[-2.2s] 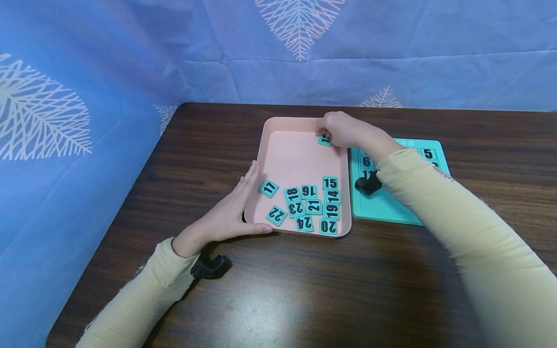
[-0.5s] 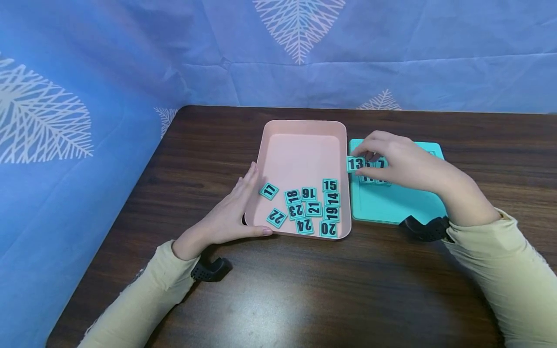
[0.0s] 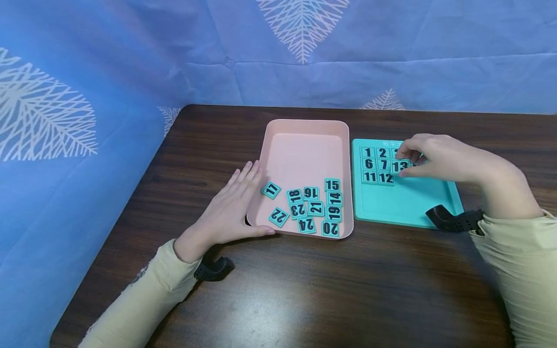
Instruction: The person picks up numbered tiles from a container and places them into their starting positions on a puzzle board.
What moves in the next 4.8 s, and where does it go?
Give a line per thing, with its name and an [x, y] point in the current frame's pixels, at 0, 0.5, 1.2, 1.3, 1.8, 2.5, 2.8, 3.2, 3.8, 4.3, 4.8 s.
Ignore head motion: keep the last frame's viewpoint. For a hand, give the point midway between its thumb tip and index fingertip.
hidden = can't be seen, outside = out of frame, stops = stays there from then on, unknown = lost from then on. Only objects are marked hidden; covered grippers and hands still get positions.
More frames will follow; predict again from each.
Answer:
teal number 13 tile: [399, 167] [404, 178] stops
right hand: [405, 169] [409, 180] [408, 180] [408, 180] [407, 180] [370, 163] [350, 172] [336, 181] [337, 200] [338, 202] [343, 194]

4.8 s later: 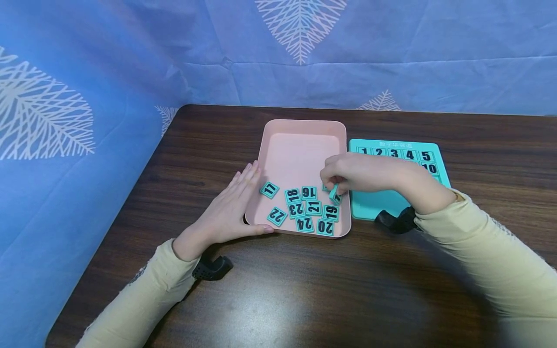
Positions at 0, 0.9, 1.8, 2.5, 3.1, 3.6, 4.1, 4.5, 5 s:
teal number 14 tile: [334, 194] [400, 165] [422, 180] [419, 180] stops
right hand: [341, 193] [406, 160] [426, 174] [425, 175] [422, 173] [408, 169] [369, 165] [338, 174] [331, 185]

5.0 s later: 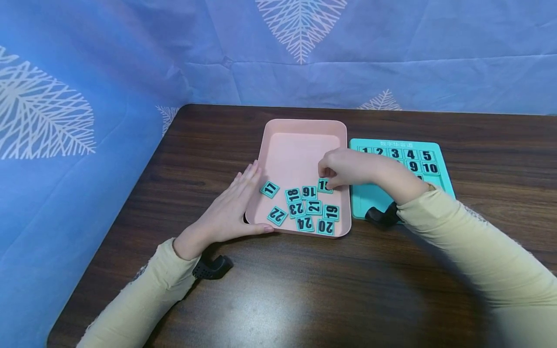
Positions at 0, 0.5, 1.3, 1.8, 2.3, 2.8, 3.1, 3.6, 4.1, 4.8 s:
teal number 15 tile: [326, 186] [322, 188] [332, 182] [364, 172] [424, 162] [442, 179] [440, 180] [436, 181] stops
right hand: [331, 185] [330, 185] [341, 181] [369, 169] [429, 156] [443, 170] [441, 173] [439, 176] [440, 176] [426, 167]

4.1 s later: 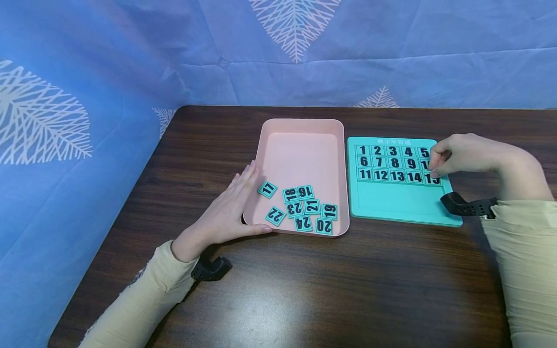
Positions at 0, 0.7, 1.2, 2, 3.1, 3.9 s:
right hand: [438, 173] [423, 164] [379, 169] [334, 186] [328, 211] [322, 183]

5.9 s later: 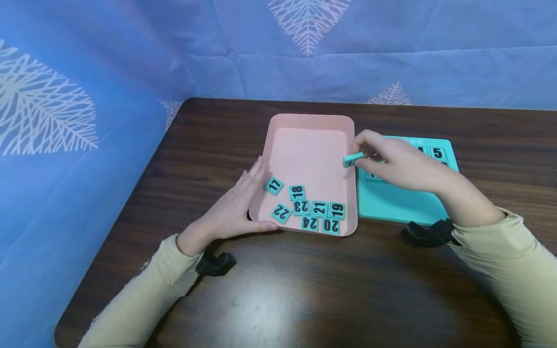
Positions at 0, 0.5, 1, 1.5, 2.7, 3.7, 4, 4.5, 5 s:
teal number 16 tile: [352, 159] [376, 174] [375, 185] stops
right hand: [360, 159] [381, 172] [381, 181] [382, 183] [356, 160] [329, 195] [322, 195] [313, 187] [306, 185]

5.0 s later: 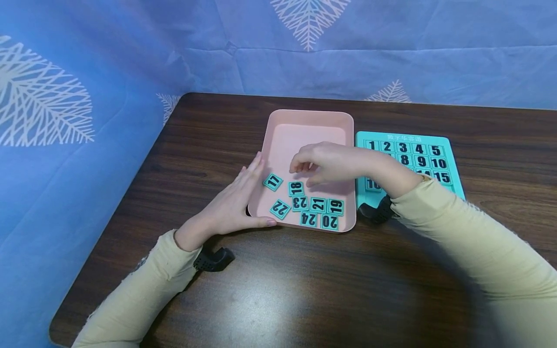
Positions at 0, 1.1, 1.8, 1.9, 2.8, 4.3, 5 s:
teal number 17 tile: [272, 182] [278, 187] [284, 185] [282, 183] [353, 172] [393, 187] [392, 186]
right hand: [305, 181] [283, 189] [291, 186] [290, 184] [362, 169] [399, 181] [396, 178]

